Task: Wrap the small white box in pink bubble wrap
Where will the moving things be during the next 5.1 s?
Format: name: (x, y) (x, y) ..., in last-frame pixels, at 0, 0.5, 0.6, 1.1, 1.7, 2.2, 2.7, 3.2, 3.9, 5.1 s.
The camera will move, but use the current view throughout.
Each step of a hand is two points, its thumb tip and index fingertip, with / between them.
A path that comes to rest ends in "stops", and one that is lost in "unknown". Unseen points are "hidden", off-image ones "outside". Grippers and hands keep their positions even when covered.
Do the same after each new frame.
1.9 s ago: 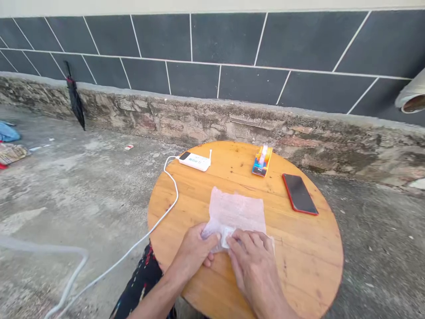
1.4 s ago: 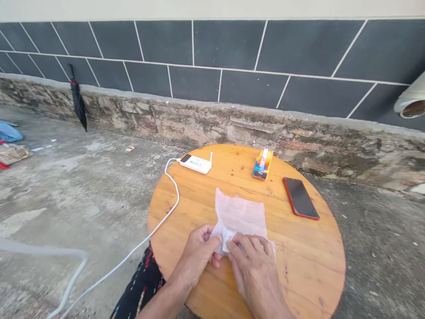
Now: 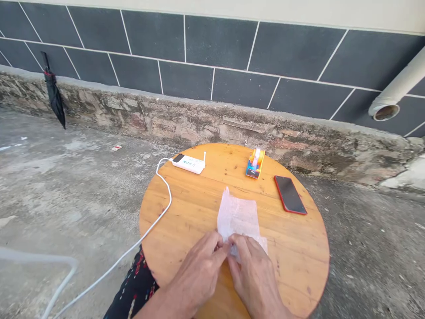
pink bubble wrap: (238, 222) (242, 230) (242, 229) (240, 228) (237, 227) (237, 225) stops
left hand: (221, 256)/(235, 248) (219, 252)/(232, 256) (219, 253)/(233, 256) (216, 254)/(233, 254) (217, 256)/(230, 260) (218, 252)/(229, 261) (218, 252)/(232, 259) (224, 254)/(240, 258) (228, 254)/(241, 262) (217, 249)/(235, 254)
right hand: (239, 256)/(229, 246) (279, 269)/(277, 265) (279, 271)/(275, 262) (253, 250)/(250, 255) (245, 245)/(251, 257) (246, 241)/(248, 247) (244, 238)/(246, 244) (245, 239)/(247, 246) (243, 236)/(246, 247) (243, 247)/(232, 240)

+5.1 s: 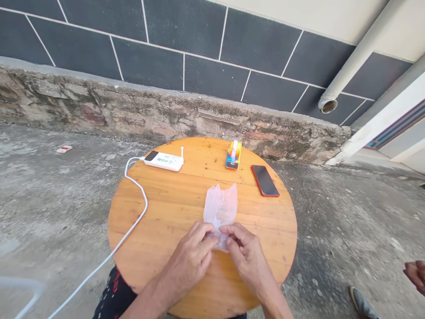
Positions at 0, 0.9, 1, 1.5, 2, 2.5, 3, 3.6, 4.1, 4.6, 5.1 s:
left hand: (204, 245)/(221, 245) (206, 237)/(213, 233) (206, 236)/(215, 238) (209, 237)/(220, 235) (208, 237)/(219, 227) (211, 238)/(222, 235) (209, 235)/(216, 242) stops
right hand: (229, 238)/(218, 233) (224, 242)/(216, 216) (224, 242)/(216, 217) (223, 240)/(230, 222) (220, 242)/(217, 225) (220, 241)/(214, 224) (222, 243)/(217, 224) (224, 231)/(215, 225) (230, 233)/(221, 223) (232, 242)/(229, 225) (232, 239)/(229, 224)

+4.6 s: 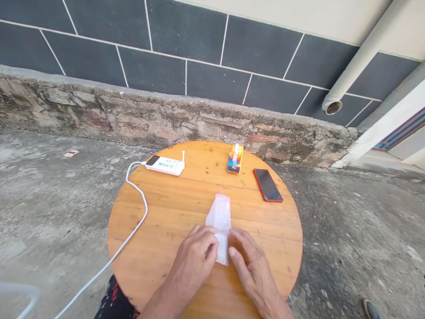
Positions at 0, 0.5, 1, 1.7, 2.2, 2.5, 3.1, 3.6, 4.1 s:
pink bubble wrap: (220, 227) (220, 225) (220, 226) (221, 226) (220, 224) (219, 232) (216, 238) stops
small white box: (221, 244) (221, 243) (221, 245) (222, 247) (221, 246) (222, 257) (217, 253) (216, 255) (216, 257)
left hand: (210, 242)/(216, 253) (210, 242)/(215, 253) (209, 242)/(215, 254) (211, 241)/(217, 253) (212, 240)/(216, 252) (213, 249)/(219, 262) (203, 239)/(210, 236) (205, 233)/(212, 236) (212, 231)/(209, 239)
right hand: (233, 251)/(229, 233) (233, 248)/(230, 231) (244, 141)/(249, 121) (227, 270)/(219, 237) (229, 258)/(215, 237) (229, 270)/(215, 248) (225, 267)/(215, 248) (227, 269)/(215, 250) (226, 270)/(214, 254)

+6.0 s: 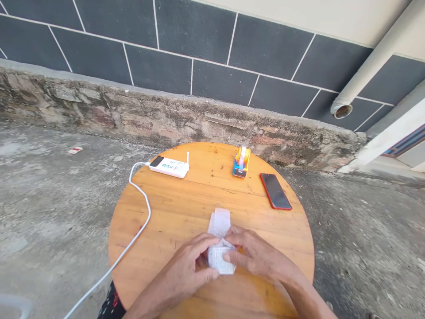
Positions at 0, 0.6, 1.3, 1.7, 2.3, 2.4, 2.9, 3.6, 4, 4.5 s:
pink bubble wrap: (220, 243) (220, 242) (217, 246) (217, 247) (219, 253) (218, 253) (220, 257) (220, 258) (220, 258) (220, 255)
small white box: (221, 259) (220, 257) (218, 254) (218, 265) (220, 272) stops
left hand: (213, 273)/(228, 247) (212, 260)/(218, 232) (200, 247)/(218, 235) (199, 291)/(218, 245) (208, 286)/(223, 262) (208, 285)/(223, 261) (211, 286)/(225, 263) (209, 284)/(224, 267) (209, 287)/(223, 268) (208, 288)/(225, 267)
right hand: (226, 257)/(223, 256) (226, 271)/(218, 251) (221, 272)/(215, 246) (225, 279)/(216, 258) (234, 252)/(223, 246) (227, 240)/(217, 245) (219, 239)/(213, 240) (220, 239)/(210, 247) (224, 241)/(208, 244) (235, 268)/(226, 246)

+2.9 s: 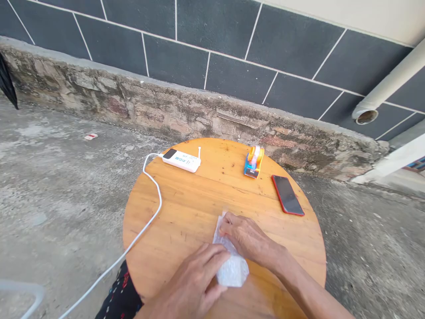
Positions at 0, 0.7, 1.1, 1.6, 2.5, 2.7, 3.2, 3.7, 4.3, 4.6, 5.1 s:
pink bubble wrap: (230, 255) (230, 256) (231, 256) (231, 253) (230, 252) (230, 252) (230, 239) (230, 237) (225, 258) stops
small white box: (231, 271) (231, 271) (231, 270) (231, 269) (230, 268) (230, 267) (230, 247) (231, 242) (224, 266) stops
left hand: (221, 283)/(236, 262) (219, 281)/(235, 266) (219, 283)/(235, 267) (218, 284)/(236, 266) (217, 284)/(236, 267) (220, 281)/(235, 263) (228, 234)/(229, 242) (227, 230)/(226, 238) (217, 275)/(225, 257) stops
right hand: (228, 236)/(223, 237) (231, 238)/(220, 244) (235, 240)/(219, 241) (247, 268)/(238, 245) (244, 288)/(237, 250) (237, 289)/(233, 253) (238, 240)/(231, 237) (236, 254)/(235, 227) (236, 279)/(227, 254) (251, 253)/(241, 244) (241, 241)/(224, 237)

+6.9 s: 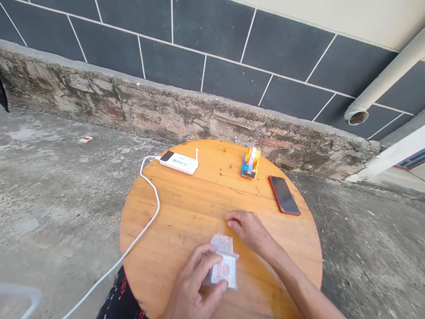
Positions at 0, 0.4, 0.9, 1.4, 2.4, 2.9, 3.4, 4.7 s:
right hand: (233, 222)/(225, 222) (231, 223)/(226, 226) (238, 224)/(234, 229) (226, 247)/(214, 243) (236, 221)/(229, 225) (229, 222)/(226, 229) (228, 227)/(224, 229) (234, 239)/(229, 238)

